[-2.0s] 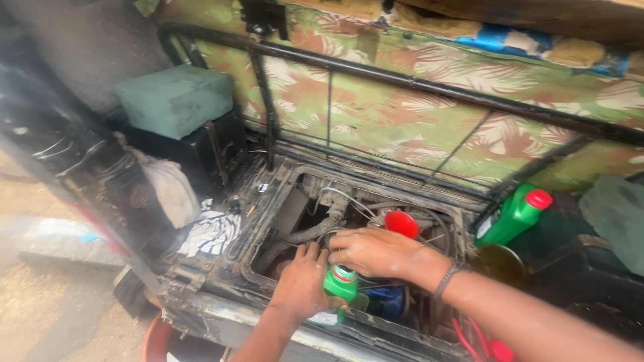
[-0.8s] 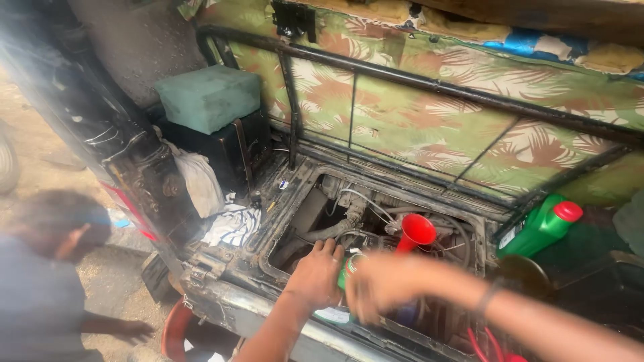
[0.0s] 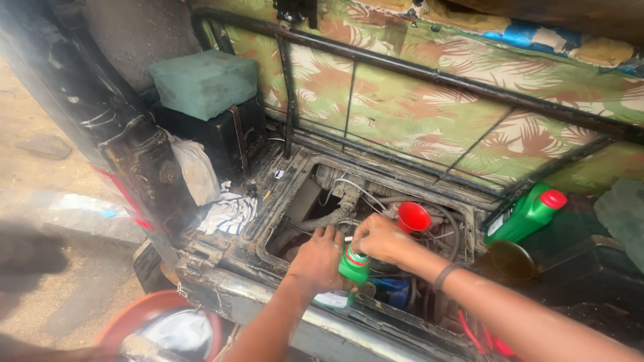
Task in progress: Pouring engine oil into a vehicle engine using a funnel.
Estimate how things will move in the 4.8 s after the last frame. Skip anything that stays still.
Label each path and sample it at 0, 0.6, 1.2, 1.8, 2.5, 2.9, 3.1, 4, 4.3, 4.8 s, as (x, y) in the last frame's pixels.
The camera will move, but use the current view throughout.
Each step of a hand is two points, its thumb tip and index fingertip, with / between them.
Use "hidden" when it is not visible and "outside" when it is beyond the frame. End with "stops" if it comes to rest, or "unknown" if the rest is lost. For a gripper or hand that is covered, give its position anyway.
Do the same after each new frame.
right hand: (353, 251)/(355, 250) (370, 241)/(371, 239) (358, 257)/(359, 251) (358, 253)/(360, 246) (375, 254)/(374, 246) (358, 245)/(359, 238) (359, 252)/(360, 246) (365, 257)/(360, 252) (362, 258)/(360, 250) (359, 273)/(358, 256)

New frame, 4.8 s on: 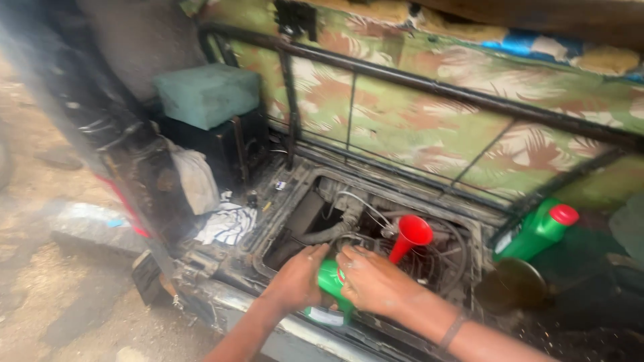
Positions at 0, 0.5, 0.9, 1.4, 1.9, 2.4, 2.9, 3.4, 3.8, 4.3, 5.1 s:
green engine oil bottle: (330, 294) (324, 295) (332, 286) (369, 248) (363, 244) (354, 238) (356, 243) (358, 236) stops
left hand: (332, 308)/(324, 245) (323, 311)/(330, 273) (336, 310)/(336, 275) (393, 249)/(383, 223) (390, 247)/(387, 230) (383, 243)/(382, 229) (383, 250)/(381, 231) (382, 244)/(386, 225) (378, 241)/(383, 215) (376, 243)/(383, 221) (376, 241)/(389, 214)
right hand: (347, 288)/(348, 270) (370, 282)/(368, 256) (347, 303)/(362, 264) (454, 238)/(450, 227) (433, 237)/(428, 234) (437, 242)/(434, 240) (440, 246)/(428, 242) (438, 245)/(430, 240) (436, 243)/(423, 237) (434, 244)/(419, 238) (435, 248)/(427, 242)

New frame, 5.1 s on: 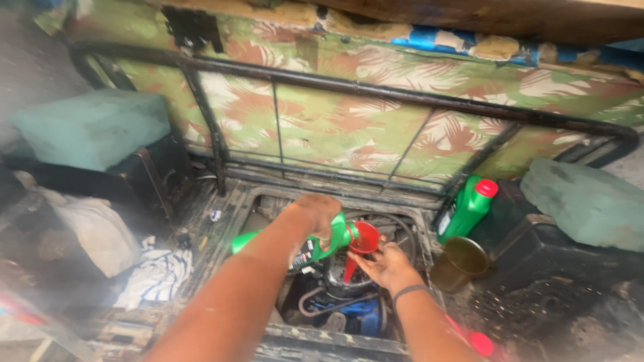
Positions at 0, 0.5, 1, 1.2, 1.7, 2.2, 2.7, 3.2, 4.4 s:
green engine oil bottle: (300, 247) (299, 246) (302, 246) (297, 249) (295, 250) (289, 246) (290, 244) (289, 245) (287, 253)
left hand: (321, 249)/(330, 217) (321, 247)/(326, 219) (320, 249)/(322, 220) (322, 251)/(321, 223) (317, 252)/(320, 227) (312, 250)/(317, 223) (310, 251)/(318, 223) (312, 254)/(323, 221) (311, 257)/(318, 223)
right hand: (382, 241)/(373, 237) (382, 239)/(369, 236) (382, 238)/(374, 235) (382, 243)/(370, 236) (380, 238)/(370, 235) (373, 240)/(367, 235) (371, 243)/(365, 240) (371, 243)/(366, 238) (370, 244)/(361, 244)

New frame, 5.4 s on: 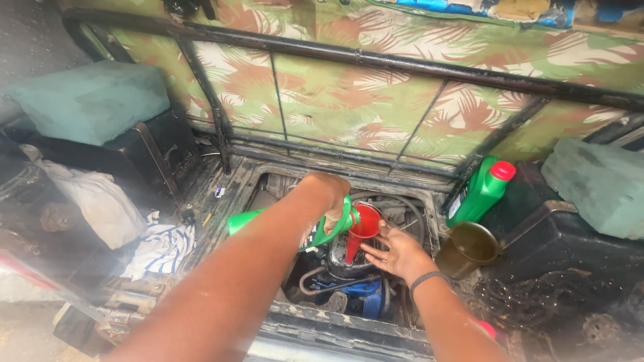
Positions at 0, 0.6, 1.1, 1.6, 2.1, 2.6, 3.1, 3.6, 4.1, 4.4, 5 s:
green engine oil bottle: (294, 226) (293, 227) (295, 230) (294, 229) (294, 232) (293, 234) (310, 241) (310, 241) (303, 242) (302, 244) (292, 239)
left hand: (323, 234)/(332, 201) (322, 233)/(333, 196) (327, 237)/(333, 204) (326, 236)/(330, 209) (328, 237)/(328, 213) (329, 236)/(328, 210) (335, 238)/(333, 211) (336, 239)/(332, 208) (333, 236)/(327, 208) (331, 233)/(325, 207) (331, 227)/(327, 206)

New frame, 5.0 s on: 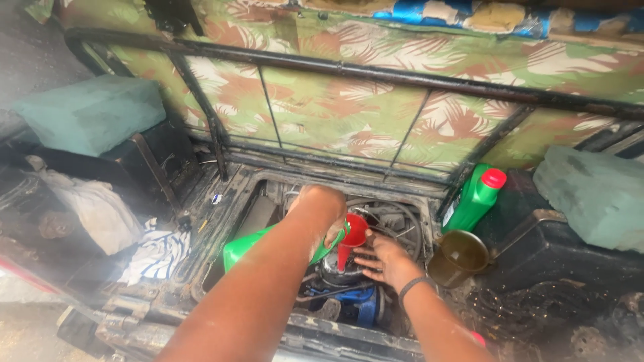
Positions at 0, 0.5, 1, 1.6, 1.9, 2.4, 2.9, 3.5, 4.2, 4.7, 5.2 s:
green engine oil bottle: (282, 248) (284, 241) (307, 253) (284, 257) (280, 252) (282, 238) (314, 202) (343, 205) (336, 187) (333, 193) (337, 187)
left hand: (320, 237)/(318, 215) (316, 249)/(315, 227) (329, 255)/(328, 230) (316, 241)/(312, 219) (320, 245)/(317, 229) (337, 248)/(327, 237) (357, 243)/(359, 226) (365, 267)/(361, 266) (359, 248)/(357, 251) (357, 255)/(359, 254) (358, 251)/(359, 249)
right hand: (367, 230)/(362, 235) (373, 229)/(366, 240) (372, 235)/(368, 244) (371, 239)/(369, 247) (369, 242)/(366, 251) (368, 242)/(369, 251) (379, 255)/(372, 254) (384, 258)/(375, 258) (374, 252)/(367, 256) (373, 253)/(365, 259) (368, 246)/(364, 250)

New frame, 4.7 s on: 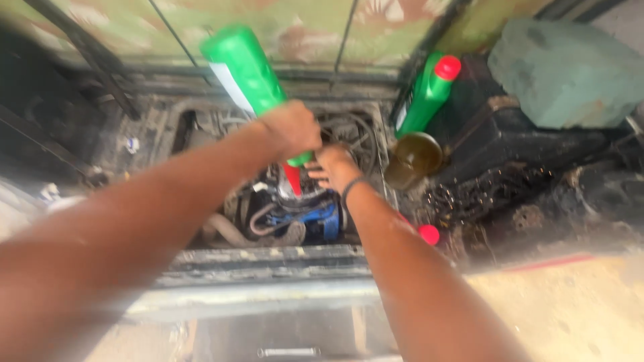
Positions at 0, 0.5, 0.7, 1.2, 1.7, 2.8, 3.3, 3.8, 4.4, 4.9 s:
green engine oil bottle: (252, 83) (255, 75) (256, 74) (267, 77) (294, 84) (289, 87) (283, 84) (291, 85) (298, 90) (290, 88)
left hand: (296, 152)/(298, 151) (296, 148)/(297, 145) (300, 150)/(297, 147) (291, 152)/(295, 146) (291, 165)/(294, 160) (278, 174)/(284, 172) (273, 181)/(284, 176) (303, 162)/(251, 103) (285, 156)/(262, 125) (283, 152)/(257, 124)
right hand: (318, 148)/(311, 155) (309, 141)/(307, 147) (312, 143)/(308, 146) (321, 153)/(317, 148) (317, 155)/(318, 149) (333, 65)/(311, 75) (261, 127)/(288, 92) (267, 121)/(301, 100) (267, 128)/(297, 108) (305, 164)/(305, 154)

